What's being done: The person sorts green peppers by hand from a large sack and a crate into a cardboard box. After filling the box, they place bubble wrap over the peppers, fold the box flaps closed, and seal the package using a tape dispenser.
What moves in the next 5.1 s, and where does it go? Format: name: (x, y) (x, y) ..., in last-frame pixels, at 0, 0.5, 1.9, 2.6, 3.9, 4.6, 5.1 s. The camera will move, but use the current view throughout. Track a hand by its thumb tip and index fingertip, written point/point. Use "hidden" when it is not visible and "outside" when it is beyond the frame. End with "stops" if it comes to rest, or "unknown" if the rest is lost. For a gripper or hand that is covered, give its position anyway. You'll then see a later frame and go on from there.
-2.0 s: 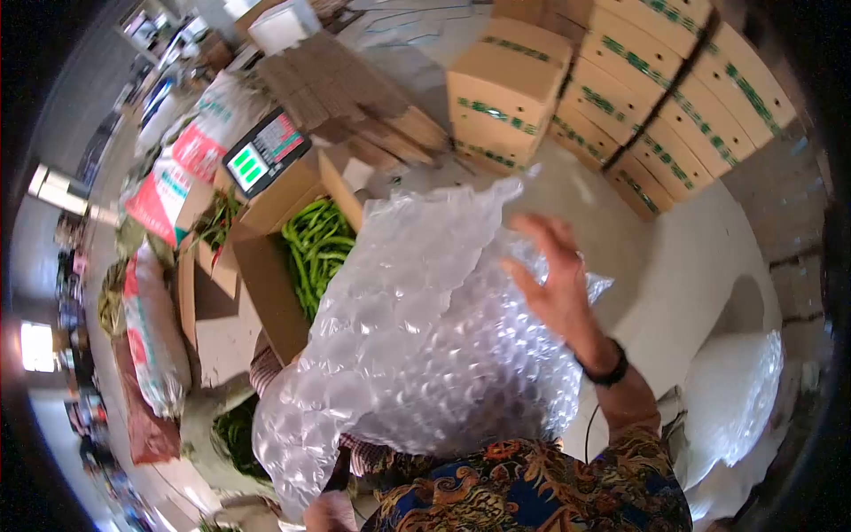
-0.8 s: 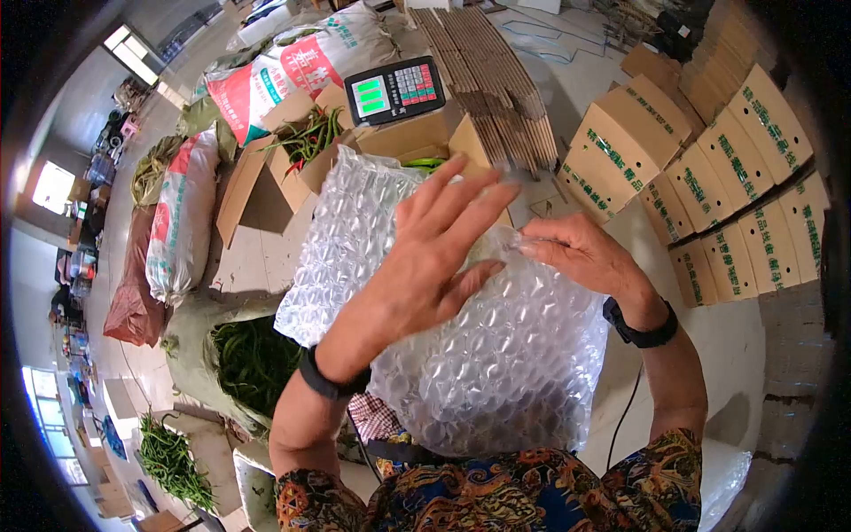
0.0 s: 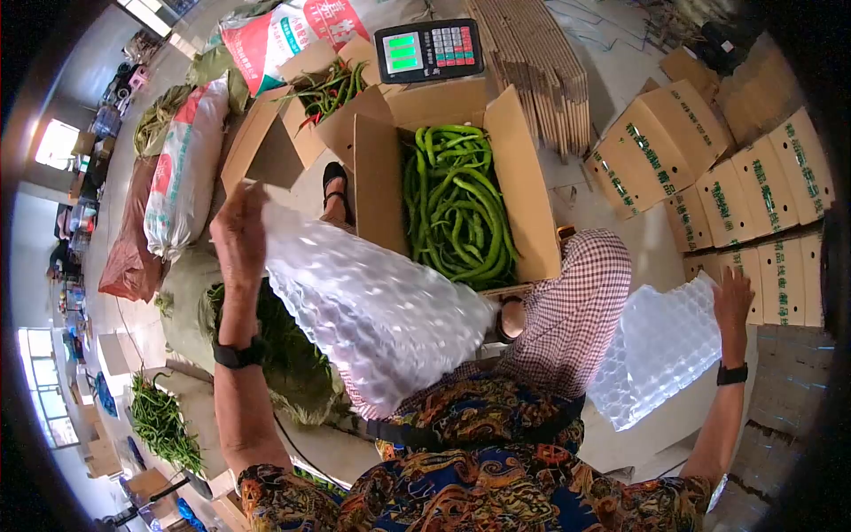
clear bubble wrap sheet: (379, 309) (412, 249) (334, 284) (322, 289) (303, 277) (481, 253) (481, 238)
clear bubble wrap sheet: (654, 348) (638, 313) hidden hidden hidden hidden hidden
couple of long green peppers: hidden hidden (446, 156) (442, 100) hidden hidden hidden
left hand: (254, 190)/(256, 194) (433, 209)/(383, 140) (312, 296)/(287, 285) (303, 299)/(287, 285) (305, 367)/(289, 339) (307, 329)/(304, 320) (292, 329)/(288, 317)
right hand: (721, 282)/(730, 267) (459, 178)/(447, 172) (450, 160)/(444, 154) (437, 75)/(432, 86) (359, 231)/(350, 240) (481, 201)/(481, 214) (472, 181)/(471, 198)

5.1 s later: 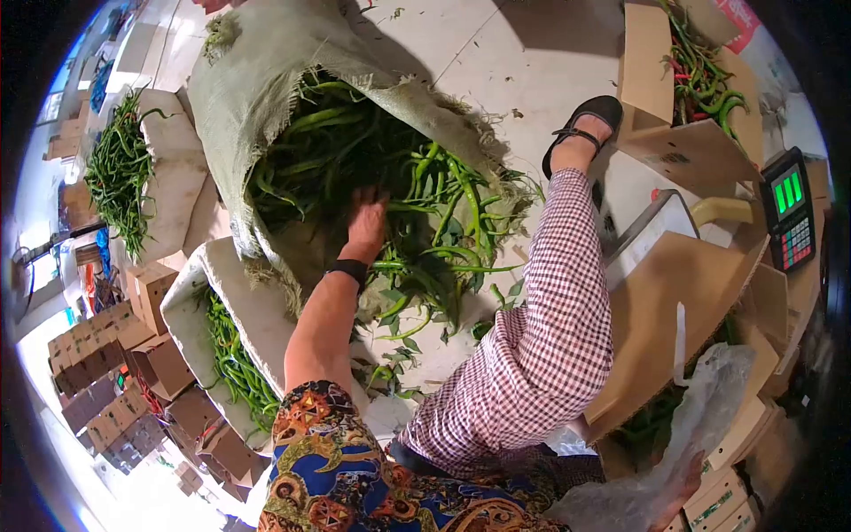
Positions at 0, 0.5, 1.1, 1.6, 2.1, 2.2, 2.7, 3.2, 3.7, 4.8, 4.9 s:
clear bubble wrap sheet: (672, 452) (661, 480) (677, 513) (712, 514) (698, 492) (700, 491) (703, 481) (700, 483) (699, 473) stops
handful of long green peppers: (379, 202) (321, 243) (662, 456) (743, 406) (745, 359) (745, 355) (737, 328) (761, 355) (754, 351) (746, 317) (743, 311)
left hand: (377, 210)/(386, 192) (319, 239)/(327, 216) (662, 489)/(699, 381) (740, 423)/(745, 398) (745, 374)/(746, 353) (745, 372)/(745, 353) (722, 357)/(744, 320) (739, 384)/(770, 359) (737, 381)/(743, 379) (736, 308)/(762, 295) (728, 309)/(756, 293)
right hand: (718, 432)/(699, 412) (717, 458)/(703, 434) (721, 516)/(720, 490) (745, 509)/(742, 491) (733, 485)/(730, 468) (735, 484)/(730, 467) (730, 486)/(726, 465) (729, 485)/(726, 463) (719, 485)/(719, 462) stops

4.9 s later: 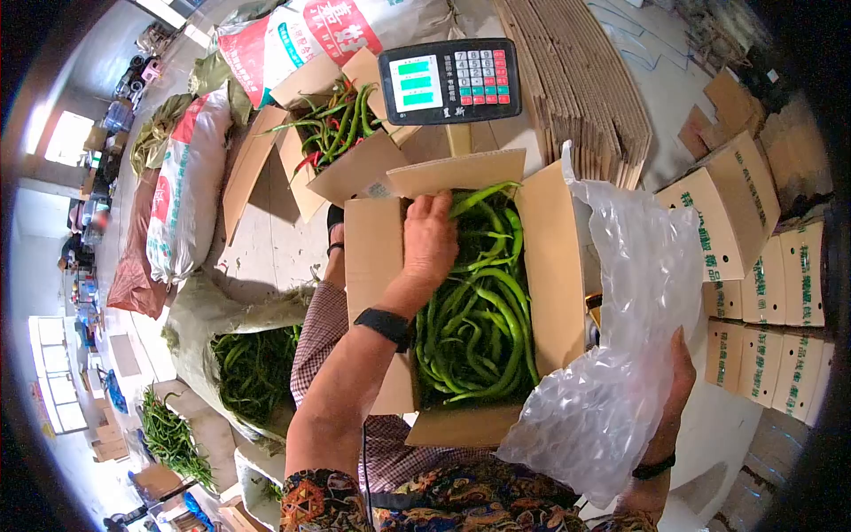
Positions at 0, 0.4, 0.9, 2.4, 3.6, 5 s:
clear bubble wrap sheet: (622, 343) (620, 340) (596, 319) (468, 312) (459, 315) (471, 309)
handful of long green peppers: (471, 206) (475, 211) (434, 257) hidden hidden hidden
left hand: (452, 228)/(451, 186) (464, 217)/(465, 191) (403, 296)/(387, 246) (503, 306)/(491, 254) (414, 347)/(414, 312) (468, 308)/(453, 277)
right hand: (683, 328)/(650, 309) (684, 325)/(650, 306) (680, 301)/(634, 272) (500, 303)/(524, 272) (458, 283)/(473, 243) (453, 300)/(469, 247)

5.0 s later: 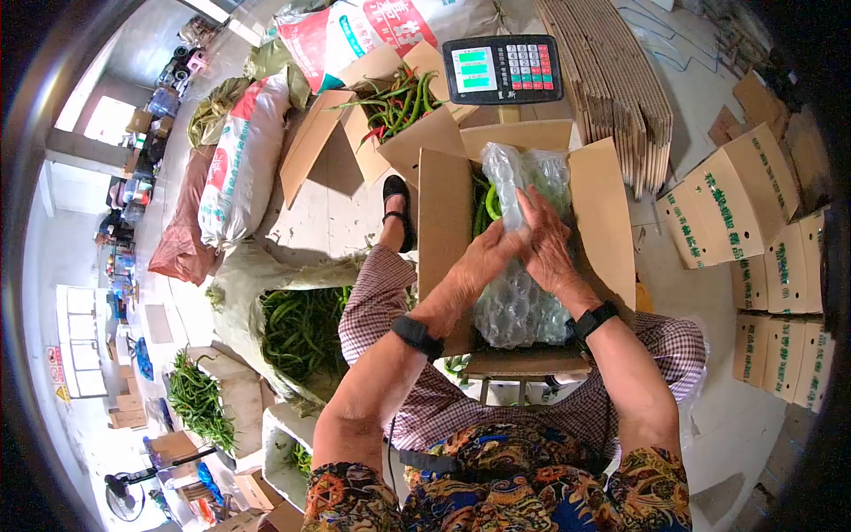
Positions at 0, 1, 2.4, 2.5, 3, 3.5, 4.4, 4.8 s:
clear bubble wrap sheet: (523, 246) (517, 247) (522, 261) (520, 264) (518, 275) (520, 276) (523, 250) (530, 252)
cardboard box of green peppers: (523, 250) (523, 250) (524, 253) (521, 258) (517, 270) (517, 270) (517, 255) (524, 257)
left hand: (521, 240)/(507, 224) (486, 270)/(487, 241) (510, 190)/(513, 180) (505, 194)/(510, 180) (533, 220)/(513, 185) (545, 243)/(522, 189) (511, 305)/(529, 219) (512, 304)/(531, 220)
right hand: (508, 237)/(522, 191) (499, 264)/(496, 212) (483, 270)/(497, 217) (484, 268)/(496, 213) (505, 284)/(523, 228) (536, 385)/(531, 314) (541, 305)/(552, 279) (636, 243)/(642, 257)

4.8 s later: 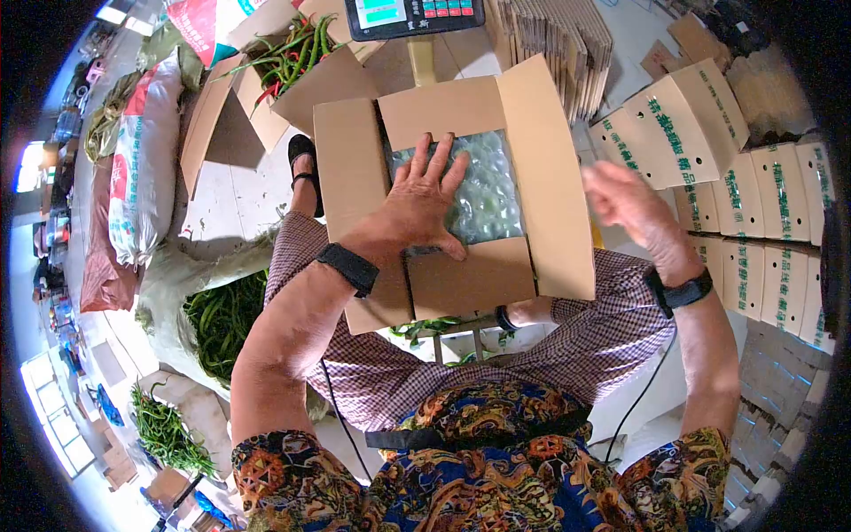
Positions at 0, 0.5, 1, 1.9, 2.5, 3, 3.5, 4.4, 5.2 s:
clear bubble wrap sheet: (465, 193) (434, 200) hidden hidden hidden hidden hidden hidden hidden
cardboard box of green peppers: (459, 199) (437, 203) (455, 196) (452, 199) (447, 195) (453, 189) stops
yellow tape dispenser: (597, 235) (597, 235) (597, 235) (597, 235) (584, 229) (586, 153) (488, 154) (439, 170) (465, 178)
left hand: (453, 255)/(462, 156) (428, 212)/(419, 145) (451, 211)/(439, 153) (477, 153)/(469, 100) (473, 114)/(477, 83) (474, 114)/(460, 70) (417, 140)/(436, 153) (326, 182)/(333, 186) (398, 200)/(394, 196)
right hand: (593, 171)/(600, 187) (470, 212)/(483, 186) (473, 216)/(475, 188) (515, 188)/(498, 173) (576, 235)/(595, 227) (582, 198)/(589, 152) (506, 195)/(506, 131) (474, 209)/(458, 138) (495, 194)/(471, 137)

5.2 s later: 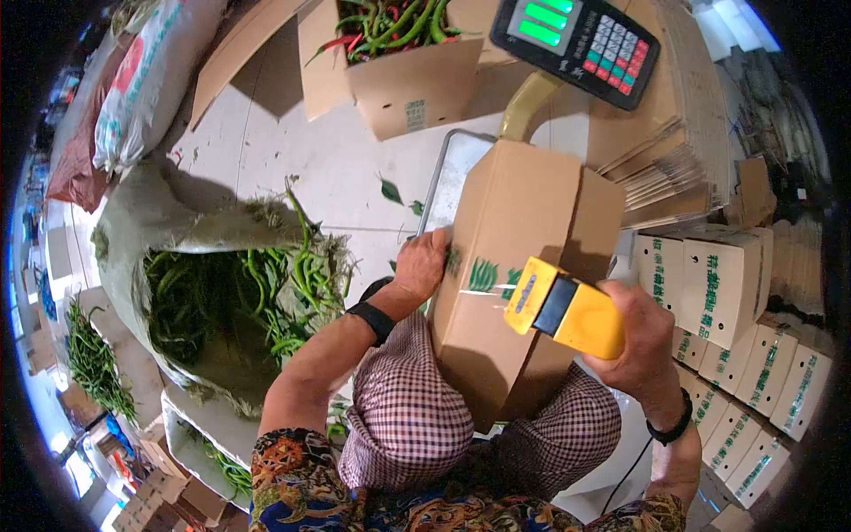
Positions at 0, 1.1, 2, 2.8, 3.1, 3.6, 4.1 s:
cardboard box of green peppers: (521, 277) (571, 284) (502, 257) (542, 251) (552, 254) (547, 269) (541, 262)
yellow tape dispenser: (564, 310) (613, 323) (503, 242) (578, 315) (590, 327) (556, 263) (594, 329)
left hand: (441, 247)/(439, 241) (587, 203)/(603, 159) (440, 189)/(430, 170) (478, 183)/(452, 180) (491, 186)/(487, 201) (505, 187)/(480, 154) (471, 170)/(452, 149)
right hand: (584, 342)/(605, 285) (623, 344)/(638, 308) (526, 276)/(549, 238) (576, 330)/(597, 306) (585, 336)/(606, 312) (577, 300)/(603, 265) (591, 349)/(616, 327)

